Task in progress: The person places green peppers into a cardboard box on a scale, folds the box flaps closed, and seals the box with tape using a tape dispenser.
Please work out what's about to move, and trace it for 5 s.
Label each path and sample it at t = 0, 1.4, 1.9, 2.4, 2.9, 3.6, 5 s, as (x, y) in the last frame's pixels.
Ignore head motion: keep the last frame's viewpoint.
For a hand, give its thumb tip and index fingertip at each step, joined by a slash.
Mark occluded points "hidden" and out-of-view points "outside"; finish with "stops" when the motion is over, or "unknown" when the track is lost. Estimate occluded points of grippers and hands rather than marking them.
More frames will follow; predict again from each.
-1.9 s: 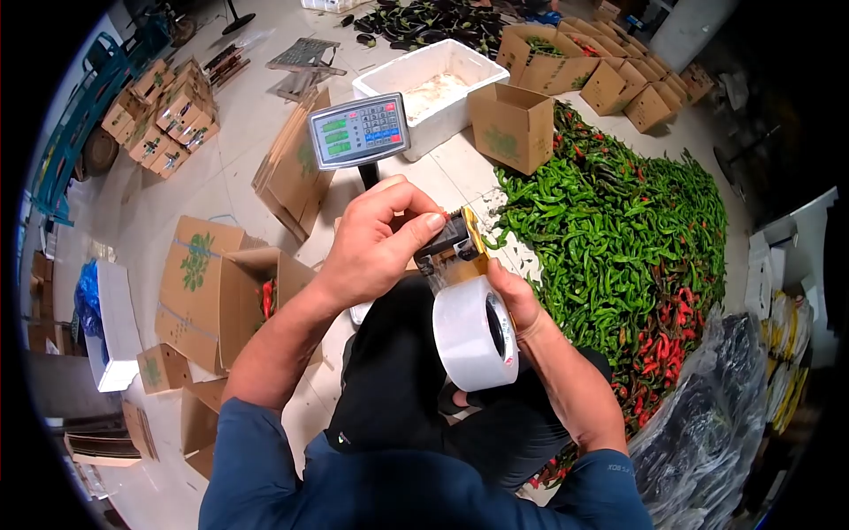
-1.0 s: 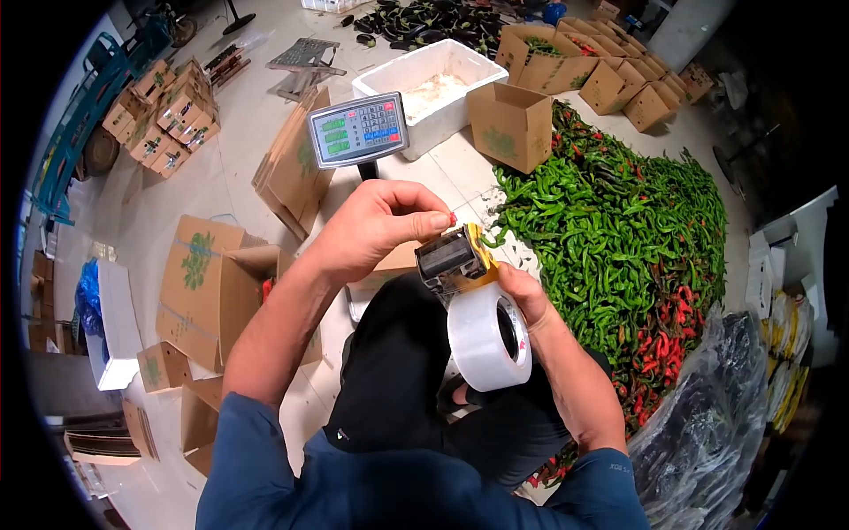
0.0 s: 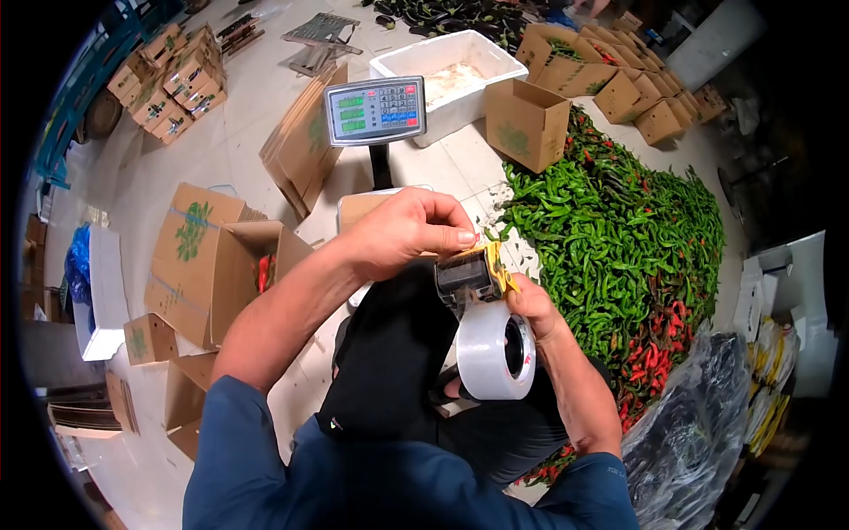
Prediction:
yellow tape dispenser with clear tape roll: (487, 321) (505, 341) (500, 344) (494, 345) (560, 287) (486, 253) (421, 222)
small scrap of tape: (475, 238) (490, 265) (496, 265) (484, 270) (413, 183) (367, 206) (380, 210)
left hand: (472, 240)/(468, 244) (484, 262)/(484, 266) (495, 259)/(495, 265) (480, 271)/(472, 275) (406, 174)/(407, 185) (364, 202)/(365, 206) (363, 201)/(368, 200)
right hand: (513, 294)/(463, 293) (528, 315)/(476, 309) (536, 316)/(465, 301) (511, 330)/(464, 310) (587, 263)/(538, 244) (513, 222)/(486, 246) (398, 230)/(405, 199)

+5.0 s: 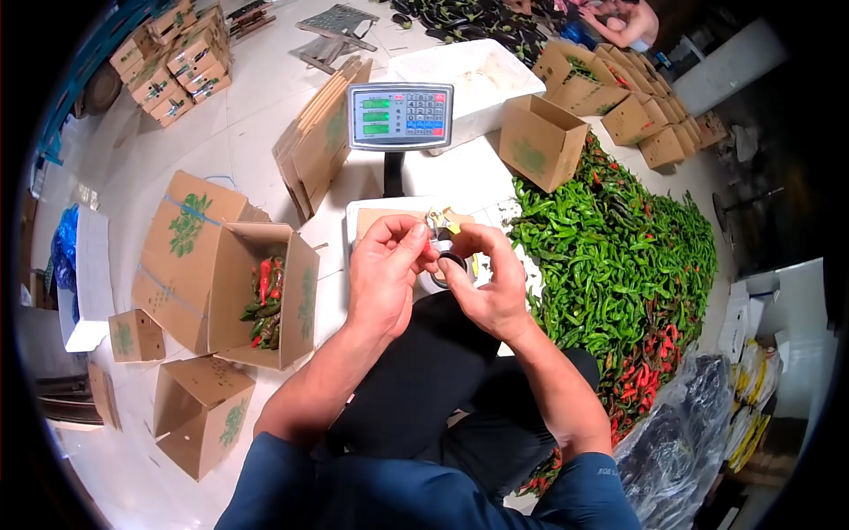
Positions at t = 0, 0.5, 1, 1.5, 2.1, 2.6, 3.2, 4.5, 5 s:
small scrap of tape: (432, 238) (475, 255) (477, 258) (488, 261) (482, 263) (484, 265) (496, 267) hidden hidden
left hand: (416, 227)/(419, 226) (448, 252)/(457, 252) (458, 258)/(465, 255) (464, 265)/(475, 258) (464, 265)/(472, 263) (469, 267)/(477, 264) (486, 269)/(485, 262) unknown
right hand: (448, 260)/(461, 229) (482, 272)/(478, 243) (493, 271)/(479, 257) (496, 268)/(485, 255) (497, 267)/(485, 264) (492, 263)/(494, 263) (511, 271)/(497, 267) unknown

